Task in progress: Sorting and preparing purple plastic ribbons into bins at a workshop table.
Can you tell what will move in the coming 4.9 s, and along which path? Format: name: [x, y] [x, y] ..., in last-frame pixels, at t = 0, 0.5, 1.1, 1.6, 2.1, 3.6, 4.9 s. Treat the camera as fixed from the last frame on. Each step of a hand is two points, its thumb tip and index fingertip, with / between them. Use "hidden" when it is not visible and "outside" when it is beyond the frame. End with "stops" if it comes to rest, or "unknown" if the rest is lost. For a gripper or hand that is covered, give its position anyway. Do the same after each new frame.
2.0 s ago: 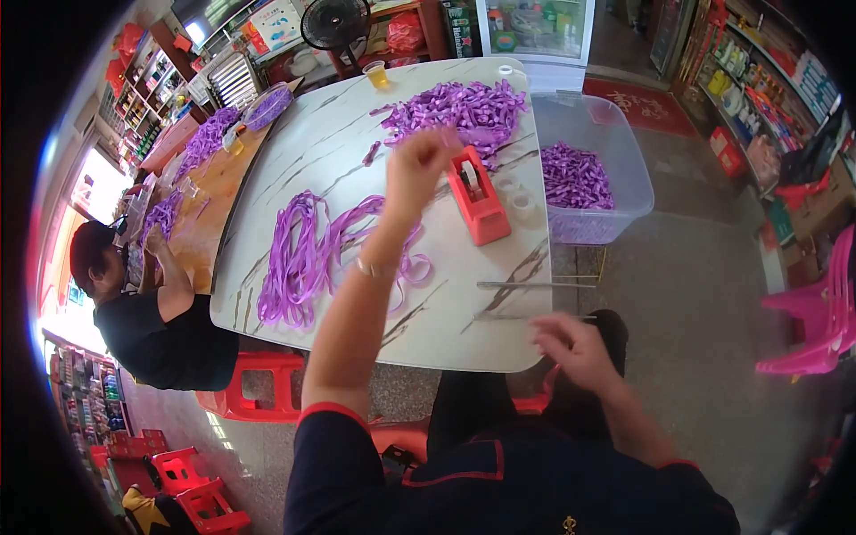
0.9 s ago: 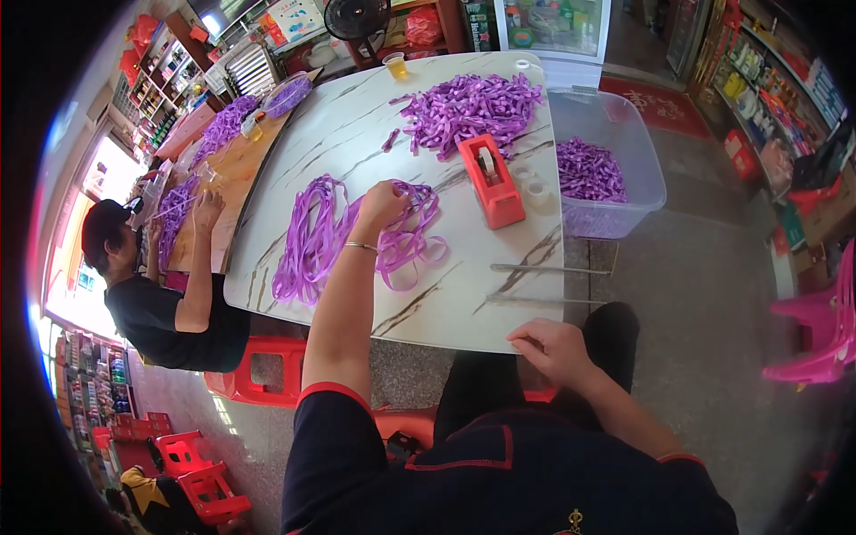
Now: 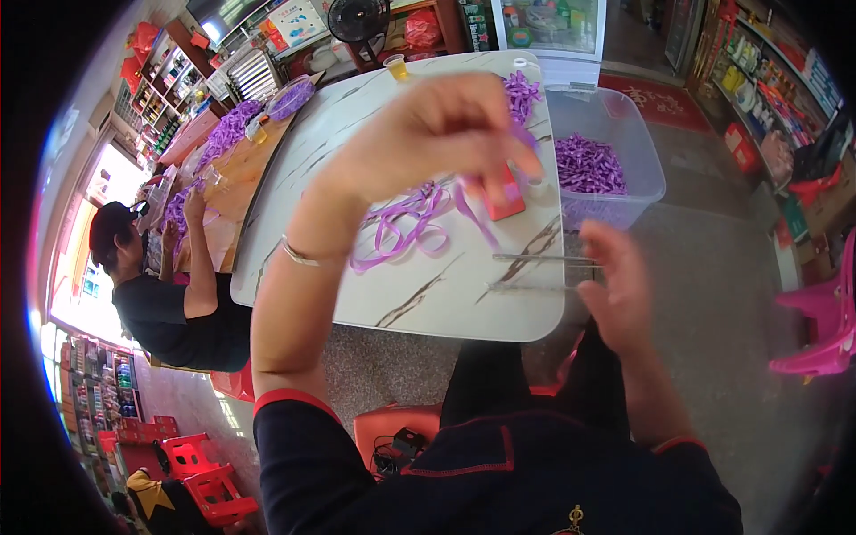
purple ribbon loop: [475, 214] [584, 329] [584, 325] [597, 325] [630, 285] [603, 299] [585, 331]
left hand: [502, 137]/[493, 136] [571, 290]/[568, 275] [572, 299]/[579, 315] [606, 305]/[605, 320] [627, 283]/[624, 286] [511, 278]/[503, 289] [573, 306]/[553, 325]
right hand: [573, 285]/[588, 237] [608, 299]/[594, 276] [627, 297]/[620, 279] [625, 304]/[616, 286] [630, 297]/[629, 275] [667, 322]/[674, 298] [609, 336]/[604, 332]

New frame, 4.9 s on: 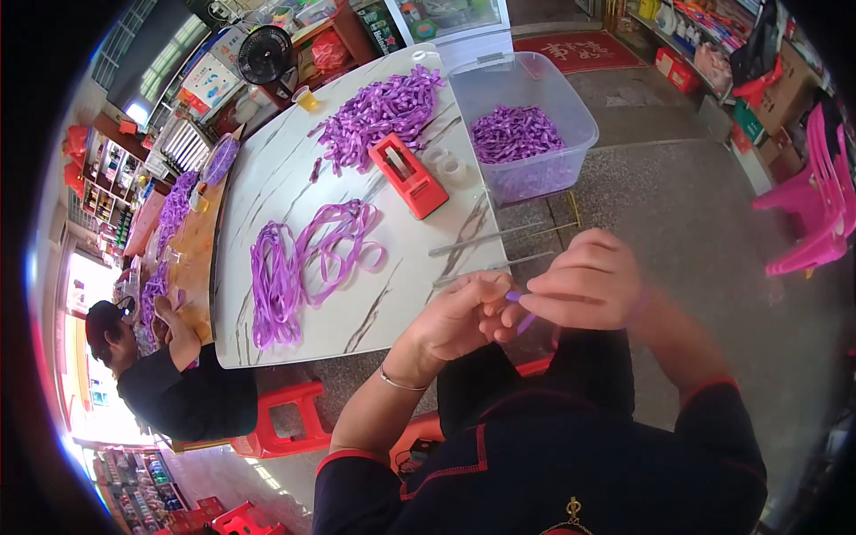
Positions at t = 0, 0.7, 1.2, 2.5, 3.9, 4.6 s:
purple ribbon loop: [522, 305] [551, 287] [528, 305] [561, 274] [520, 248] [543, 315]
left hand: [503, 282]/[488, 307] [521, 293]/[511, 315] [507, 293]/[502, 315] [493, 241]/[497, 234] [517, 228]/[508, 224] [512, 218]/[505, 215]
right hand: [550, 302]/[539, 302] [548, 289]/[542, 293] [549, 295]/[554, 325] [577, 245]/[569, 257] [532, 264]/[525, 270] [565, 413]/[562, 411]

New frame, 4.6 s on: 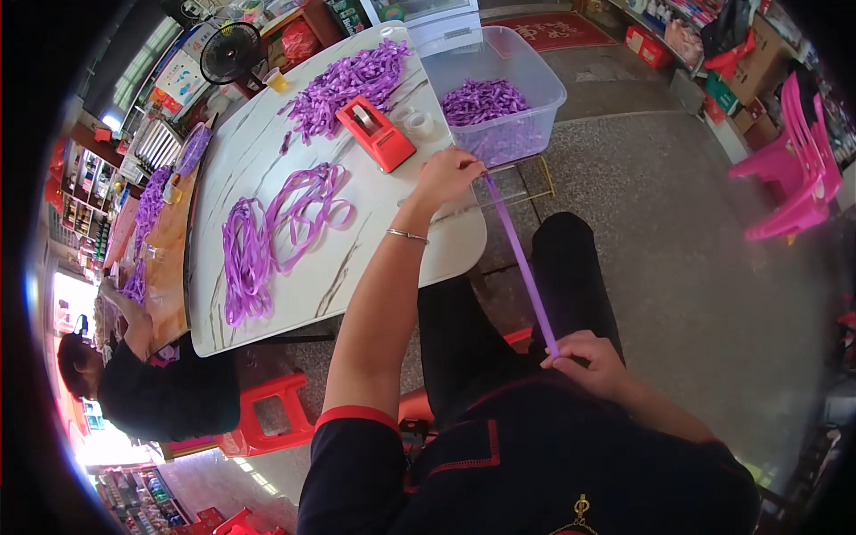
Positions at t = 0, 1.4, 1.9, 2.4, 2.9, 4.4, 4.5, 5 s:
purple ribbon loop: [520, 261] [474, 139] [496, 214] [500, 202] [496, 192] [506, 195] [496, 194] [491, 188]
left hand: [482, 168]/[475, 168] [478, 177]/[474, 175] [481, 181]/[477, 179] [485, 180]/[479, 180] [482, 171]/[476, 171] [507, 227]/[509, 216] [505, 226]/[507, 215] [499, 222]/[495, 220]
right hand: [555, 364]/[551, 362] [451, 67]/[439, 80] [503, 234]/[497, 244] [523, 216]/[509, 216] [489, 160]/[482, 168] [523, 224]/[522, 229] [535, 234]/[541, 236] [388, 121]/[395, 126]

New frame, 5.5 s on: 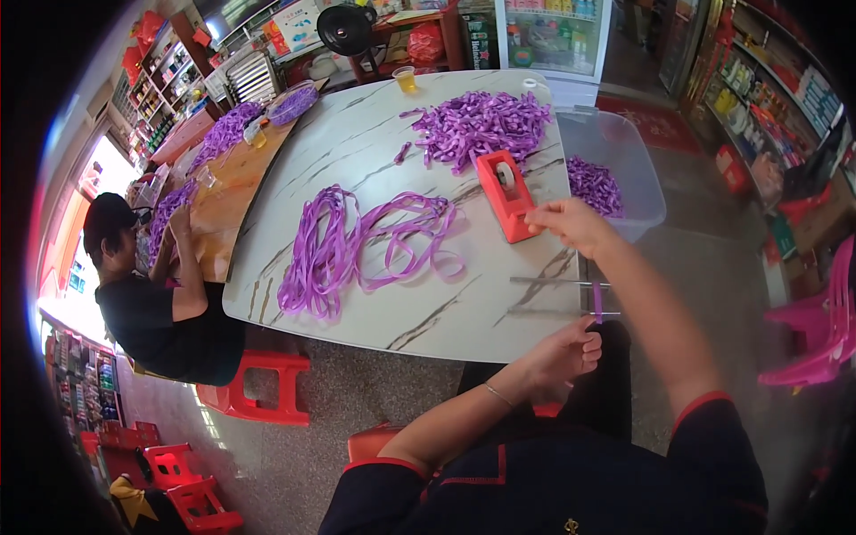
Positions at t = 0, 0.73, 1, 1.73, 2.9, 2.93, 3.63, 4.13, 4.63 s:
right hand: [528, 218]/[530, 224] [571, 263]/[573, 266] [596, 296]/[602, 300] [601, 299]/[617, 296] [584, 300]/[575, 302] [585, 299]/[576, 302] [615, 289]/[600, 298] [593, 299]/[583, 303] [582, 299]/[573, 305]

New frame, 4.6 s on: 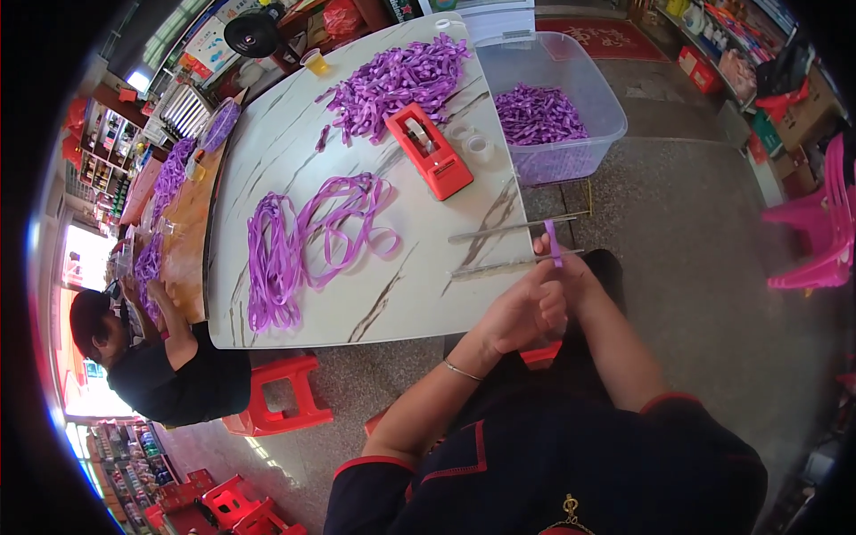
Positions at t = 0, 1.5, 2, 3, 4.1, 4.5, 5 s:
purple ribbon loop: [554, 243] [562, 240] [560, 241] [466, 45] hidden hidden hidden
purple ribbon loop: hidden hidden hidden [367, 219] [423, 203] [545, 292] [604, 276]
left hand: [550, 288]/[566, 266] [525, 278]/[541, 255] [196, 162]/[162, 183] [353, 236]/[349, 225] [401, 181]/[406, 159] [502, 255]/[508, 228] [590, 276]/[597, 282]
right hand: [544, 239]/[536, 248] [562, 234]/[553, 238] [559, 216]/[545, 231] [488, 35]/[485, 29] [548, 211]/[529, 169] [551, 246]/[547, 230] [625, 254]/[617, 228]

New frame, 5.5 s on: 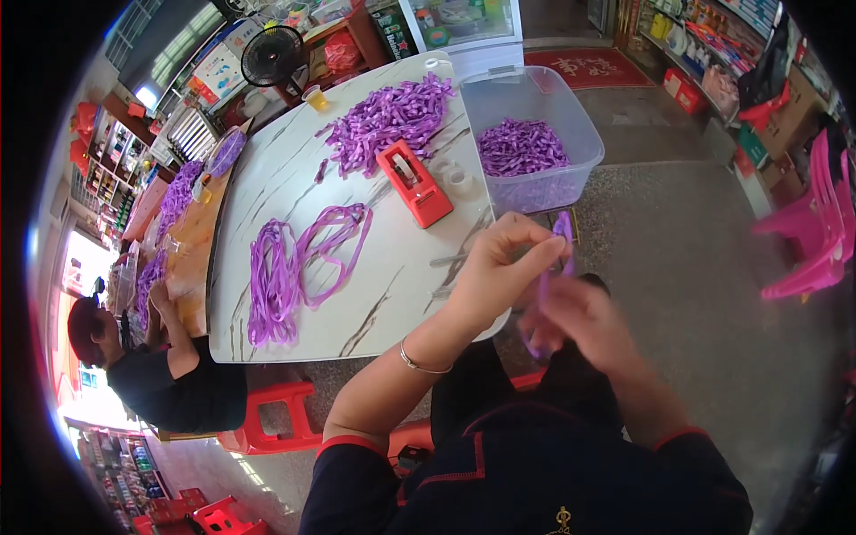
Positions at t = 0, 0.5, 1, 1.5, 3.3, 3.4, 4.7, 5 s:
purple ribbon loop: [554, 274] [547, 277] [530, 282] [548, 294] [513, 338] [513, 339] [527, 263] [527, 269]
left hand: [555, 245]/[561, 252] [509, 206]/[527, 220] [475, 212]/[485, 223] [452, 286]/[451, 309] [502, 315]/[487, 338] [502, 314]/[487, 338] [519, 239]/[516, 235] [525, 243]/[517, 237]
right hand: [547, 304]/[533, 303] [569, 370]/[567, 362] [570, 393]/[569, 384] [608, 316]/[627, 268] [530, 329]/[524, 313] [528, 328]/[524, 315] [537, 257]/[533, 263] [532, 265]/[527, 271]

